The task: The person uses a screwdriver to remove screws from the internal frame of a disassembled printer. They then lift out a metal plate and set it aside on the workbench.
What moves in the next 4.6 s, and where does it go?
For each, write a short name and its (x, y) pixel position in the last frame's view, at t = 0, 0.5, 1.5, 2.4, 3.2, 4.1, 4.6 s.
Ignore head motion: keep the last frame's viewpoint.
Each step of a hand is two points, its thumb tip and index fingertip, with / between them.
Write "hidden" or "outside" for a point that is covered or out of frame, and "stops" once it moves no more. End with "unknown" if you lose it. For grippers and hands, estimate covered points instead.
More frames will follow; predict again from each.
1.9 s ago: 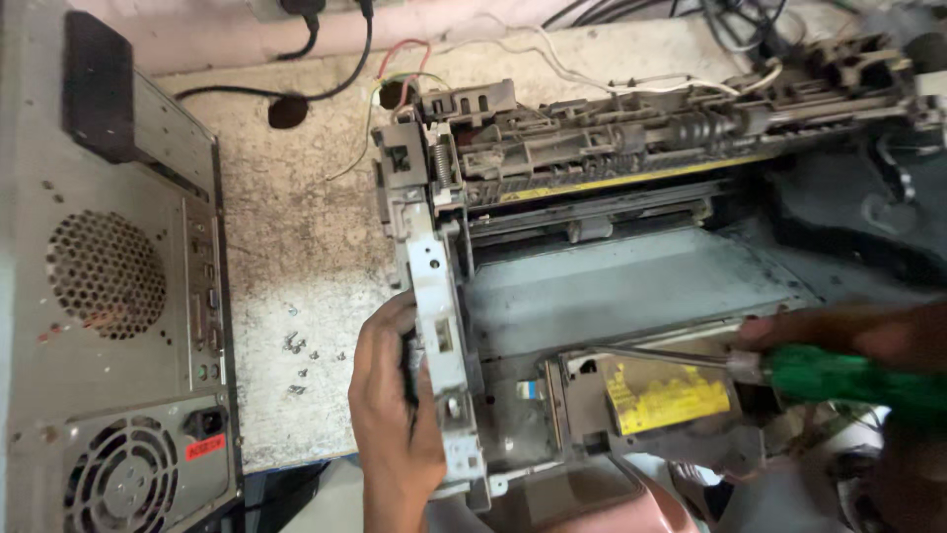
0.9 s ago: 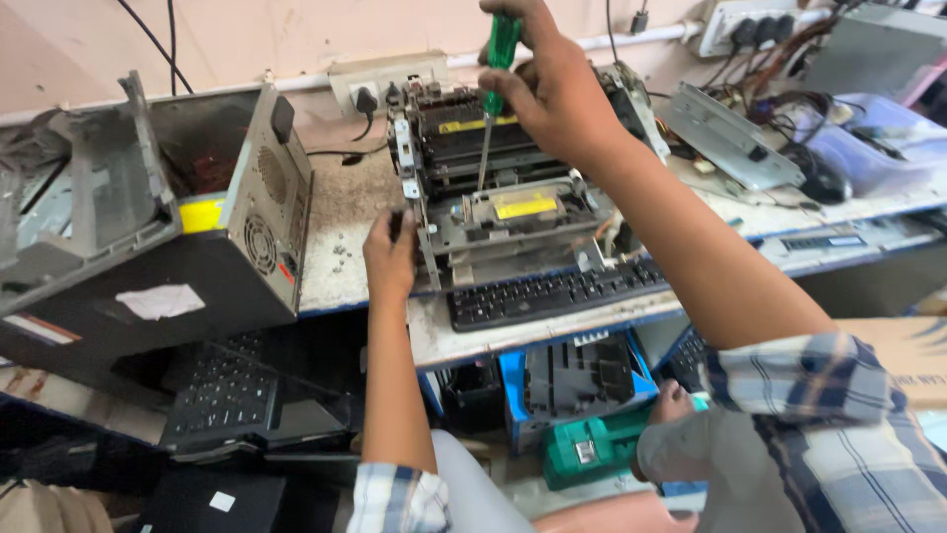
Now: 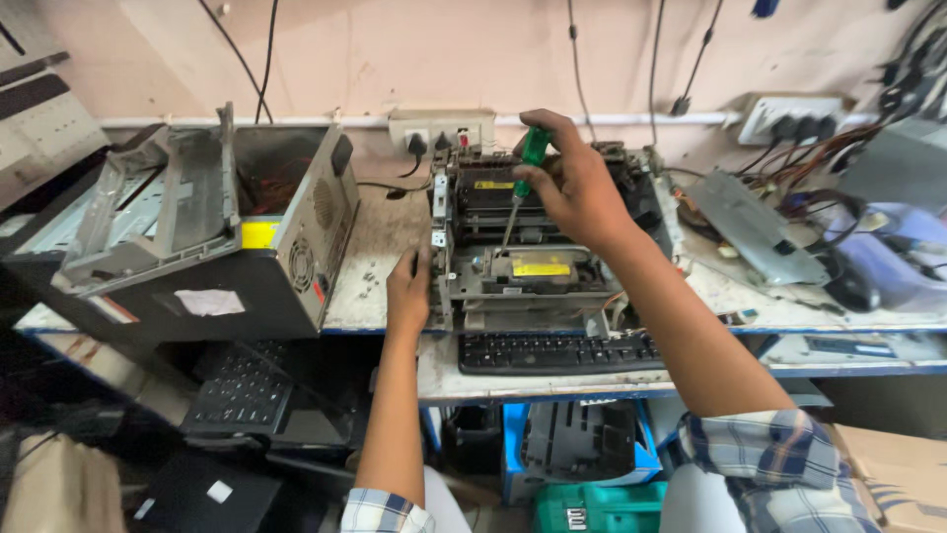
green-handled screwdriver: (524, 181) (534, 198) (561, 183) (589, 235) (575, 215) (521, 196) (510, 190)
left hand: (426, 253)/(429, 252) (426, 246)/(434, 254) (445, 279)/(439, 278) (540, 279)/(530, 271) (535, 280)/(517, 261) (516, 285)/(495, 267) (514, 282)/(494, 264)
right hand: (525, 177)/(530, 122) (535, 187)/(545, 139) (570, 161)/(590, 104) (601, 231)/(628, 183) (581, 199)/(611, 139) (520, 185)/(526, 129) (494, 190)/(499, 121)

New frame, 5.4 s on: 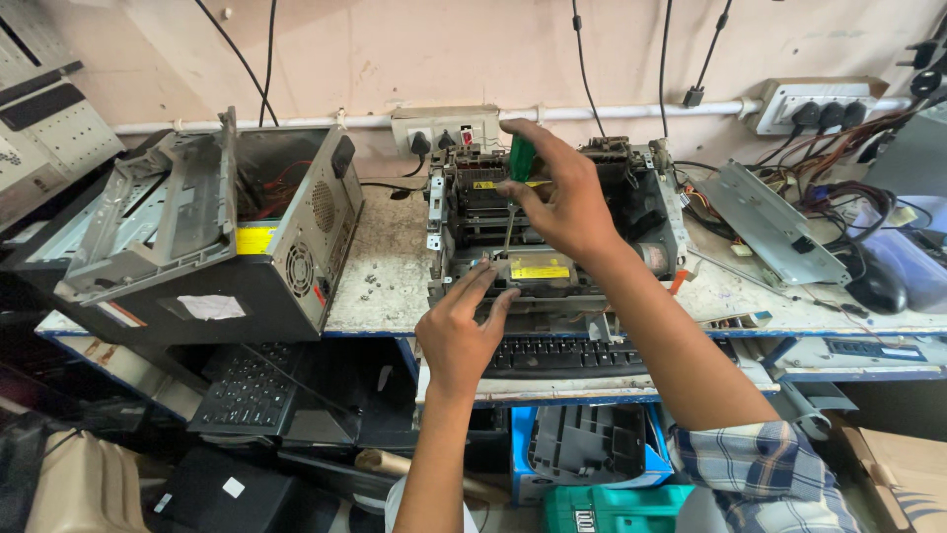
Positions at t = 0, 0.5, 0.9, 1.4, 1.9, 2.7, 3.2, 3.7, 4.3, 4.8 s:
green-handled screwdriver: (516, 190) (505, 198) (500, 199) (502, 196) (514, 197) (525, 201) (535, 199) (646, 141) (614, 170) (614, 168)
left hand: (513, 290)/(495, 269) (513, 291)/(493, 273) (513, 290)/(493, 271) (514, 291)/(494, 271) (514, 291)/(494, 272) (502, 283)/(490, 268) (488, 283)/(489, 272) (517, 218)/(521, 204) (521, 221)/(524, 211) (519, 218)/(524, 211)
right hand: (505, 188)/(508, 122) (490, 197)/(494, 131) (486, 198)/(482, 143) (492, 194)/(485, 128) (502, 192)/(500, 131) (526, 182)/(536, 115) (537, 176)/(555, 116) (677, 115)/(735, 74) (639, 143)/(694, 96) (637, 139)/(691, 97)

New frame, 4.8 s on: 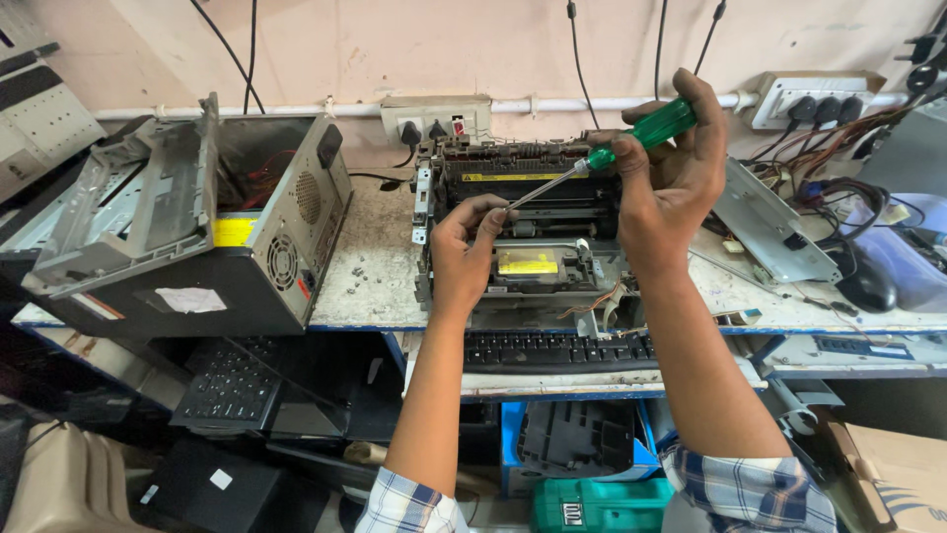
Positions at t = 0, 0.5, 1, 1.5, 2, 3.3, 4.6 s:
green-handled screwdriver: (598, 160) (589, 162) (588, 167) (580, 165) (510, 180) (486, 189) (483, 189)
small metal screw: (507, 209) (507, 211) (505, 212) (502, 227) (491, 246) hidden hidden
left hand: (503, 211)/(508, 204) (503, 210)/(508, 205) (499, 208)/(507, 206) (477, 203)/(498, 193) (449, 200)/(500, 201) (489, 211)/(501, 218) (488, 212)/(502, 218)
right hand: (622, 130)/(678, 87) (609, 139)/(663, 92) (609, 147)/(664, 102) (598, 139)/(647, 90) (506, 165)/(517, 97) (478, 175)/(473, 118) (476, 177)/(465, 119)

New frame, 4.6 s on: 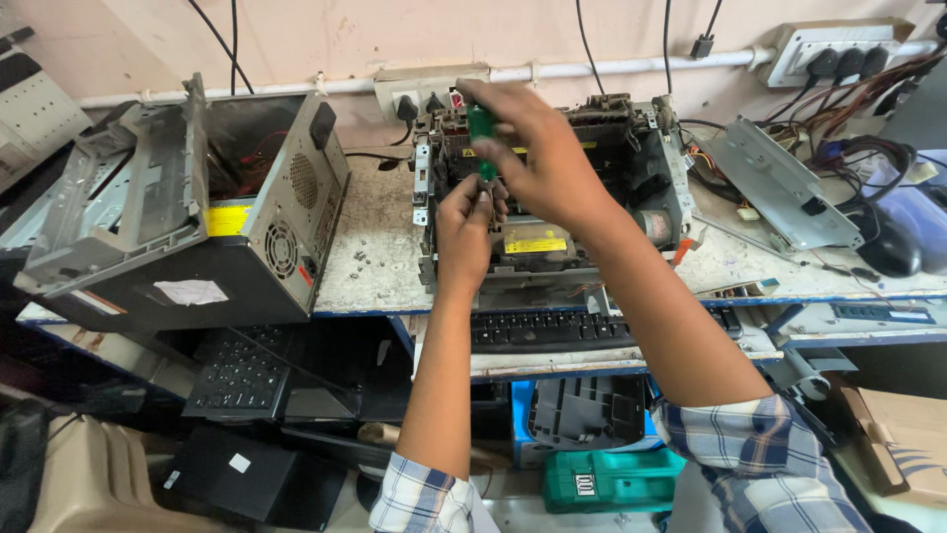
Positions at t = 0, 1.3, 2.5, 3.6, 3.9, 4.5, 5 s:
left hand: (492, 191)/(507, 196) (488, 181)/(502, 175) (490, 180)/(500, 171) (492, 185)/(502, 177) (484, 184)/(487, 163) (481, 191)/(496, 178) (484, 186)/(492, 162)
right hand: (477, 155)/(462, 91) (482, 148)/(471, 88) (491, 150)/(474, 85) (479, 151)/(466, 94) (474, 147)/(460, 95) (479, 101)/(461, 129) (496, 54)/(491, 115)

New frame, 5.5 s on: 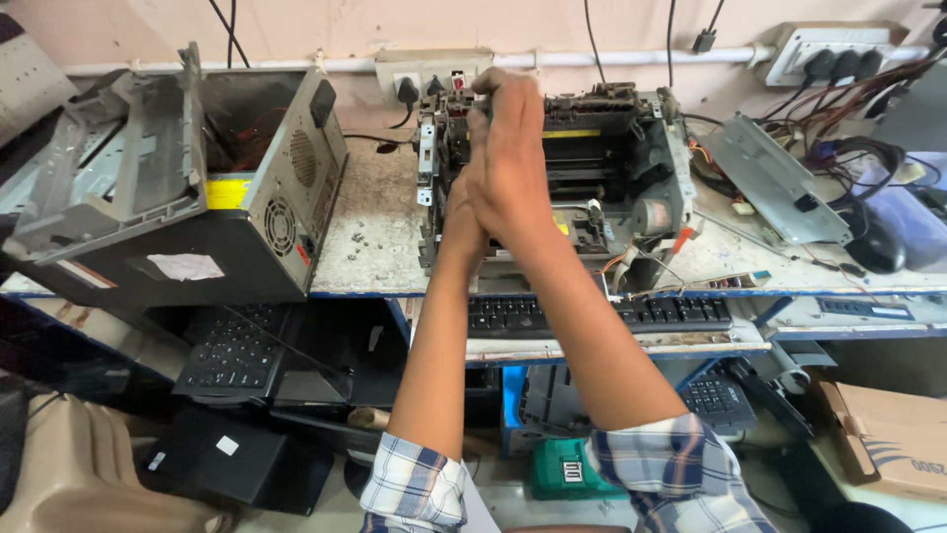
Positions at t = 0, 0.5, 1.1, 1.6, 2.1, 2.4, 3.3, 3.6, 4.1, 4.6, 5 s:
green-handled screwdriver: (485, 126) (507, 141) (504, 159) (496, 156) (500, 156) (506, 156) (512, 158) (514, 156) (504, 158) (681, 110) (662, 145)
left hand: (489, 160)/(500, 142) (500, 175)/(494, 151) (500, 174)/(511, 160) (491, 172)/(502, 151) (489, 173)/(503, 159) (492, 171)/(510, 164) (481, 162)/(512, 170) (476, 160)/(511, 167) (469, 158)/(502, 165) (486, 161)/(506, 175) (493, 167)/(508, 176)
right hand: (477, 112)/(478, 84) (495, 134)/(485, 83) (495, 129)/(487, 78) (480, 138)/(482, 77) (491, 136)/(478, 77) (494, 132)/(487, 78) (504, 134)/(494, 91) (510, 132)/(496, 91) (476, 138)/(482, 80) (692, 64)/(719, 19) (671, 101)/(697, 61)

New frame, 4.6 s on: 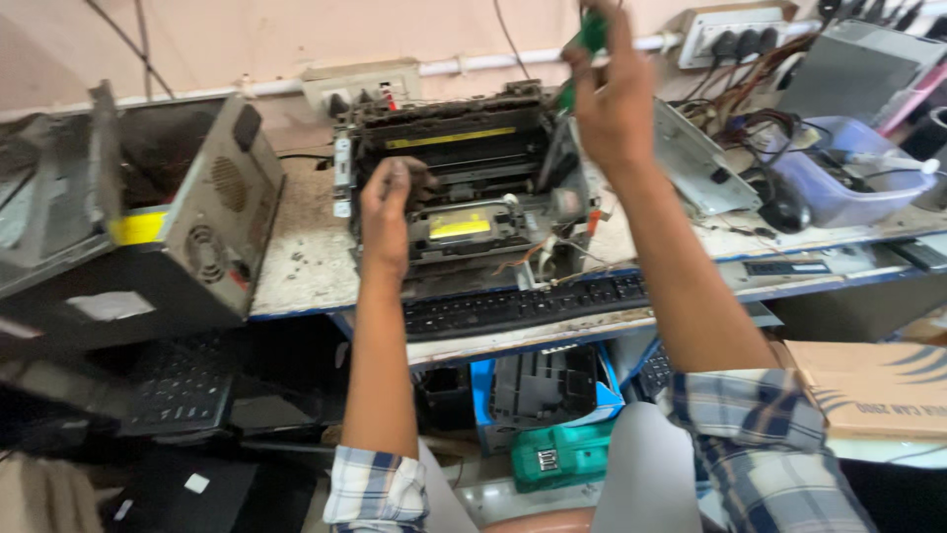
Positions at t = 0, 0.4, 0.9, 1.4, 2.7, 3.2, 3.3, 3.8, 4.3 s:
green-handled screwdriver: (568, 92) (555, 126) (536, 139) (526, 137) (530, 125) (517, 137) (517, 138) (530, 107) (529, 129)
left hand: (399, 160)/(424, 171) (408, 165)/(426, 172) (406, 163)/(424, 173) (407, 167)/(423, 174) (518, 175)/(512, 167) (513, 174)/(507, 166) (514, 171)/(504, 163) (514, 166)/(501, 155) (516, 180)/(503, 166)
right hand: (569, 49)/(584, 5) (555, 85)/(570, 45) (528, 106)/(536, 61) (507, 101)/(520, 61) (506, 93)/(520, 70) (500, 83)/(494, 74) (500, 88)/(494, 71) (502, 91)/(503, 68) (492, 121)/(499, 74)

